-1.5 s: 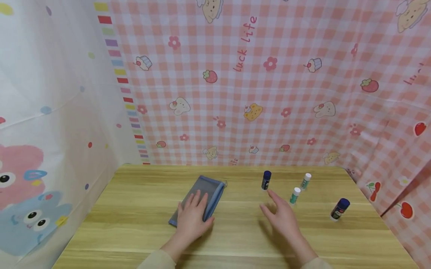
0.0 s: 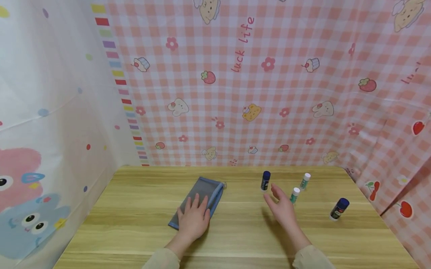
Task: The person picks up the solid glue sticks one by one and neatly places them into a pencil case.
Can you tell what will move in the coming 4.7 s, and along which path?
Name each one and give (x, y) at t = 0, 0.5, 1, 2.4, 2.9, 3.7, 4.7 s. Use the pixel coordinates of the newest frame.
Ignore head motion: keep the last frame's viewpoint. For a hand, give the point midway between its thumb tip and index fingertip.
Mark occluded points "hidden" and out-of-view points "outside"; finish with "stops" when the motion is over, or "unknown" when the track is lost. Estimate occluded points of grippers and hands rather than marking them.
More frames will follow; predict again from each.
dark blue glue stick: (265, 181) (265, 181) (265, 181) (261, 185) (251, 190) (235, 197) (221, 205)
right hand: (266, 186) (268, 183) (267, 179) (260, 178) (250, 182) (235, 188) (222, 195)

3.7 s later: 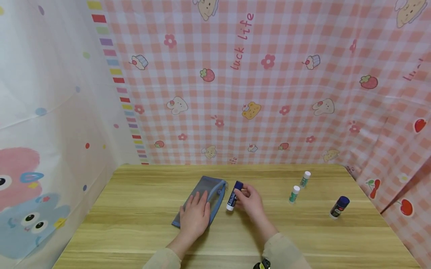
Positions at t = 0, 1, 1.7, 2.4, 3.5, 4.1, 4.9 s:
dark blue glue stick: (234, 196) (220, 204) (219, 204) (219, 197) hidden hidden hidden
right hand: (234, 186) (221, 194) (221, 194) (221, 196) (257, 197) (280, 198) (318, 203)

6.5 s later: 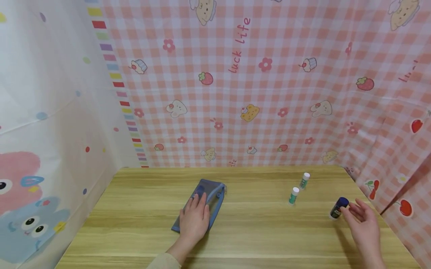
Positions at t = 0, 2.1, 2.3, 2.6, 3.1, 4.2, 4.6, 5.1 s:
dark blue glue stick: (339, 208) (330, 212) (326, 211) (319, 211) (304, 210) (264, 210) (254, 211) (244, 212)
right hand: (343, 201) (326, 204) (324, 203) (317, 202) (302, 201) (263, 200) (253, 201) (244, 201)

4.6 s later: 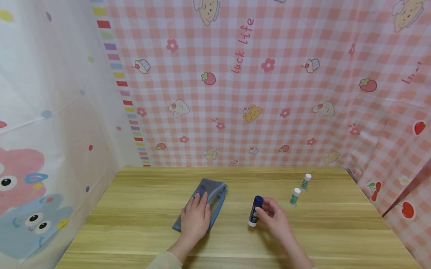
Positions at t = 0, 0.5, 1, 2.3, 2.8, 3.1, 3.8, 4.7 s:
dark blue glue stick: (255, 211) (245, 212) (237, 213) (221, 209) (218, 208) (217, 208) (217, 204) hidden
right hand: (254, 201) (245, 201) (237, 202) (223, 197) (221, 196) (220, 197) (219, 199) (230, 200)

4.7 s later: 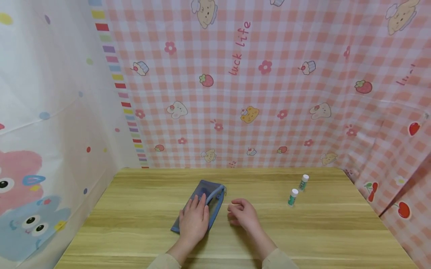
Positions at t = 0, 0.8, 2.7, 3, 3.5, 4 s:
right hand: (229, 201) (251, 201) (296, 195) (300, 194) stops

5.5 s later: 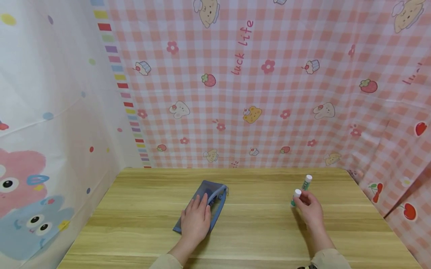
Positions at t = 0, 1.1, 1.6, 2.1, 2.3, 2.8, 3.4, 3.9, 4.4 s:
green and white glue stick: (295, 198) (284, 200) (273, 201) (263, 202) (259, 204) (249, 205) (237, 208) (230, 210) (223, 213)
right hand: (292, 192) (282, 192) (272, 193) (262, 193) (258, 194) (249, 196) (236, 198) (230, 200) (223, 201)

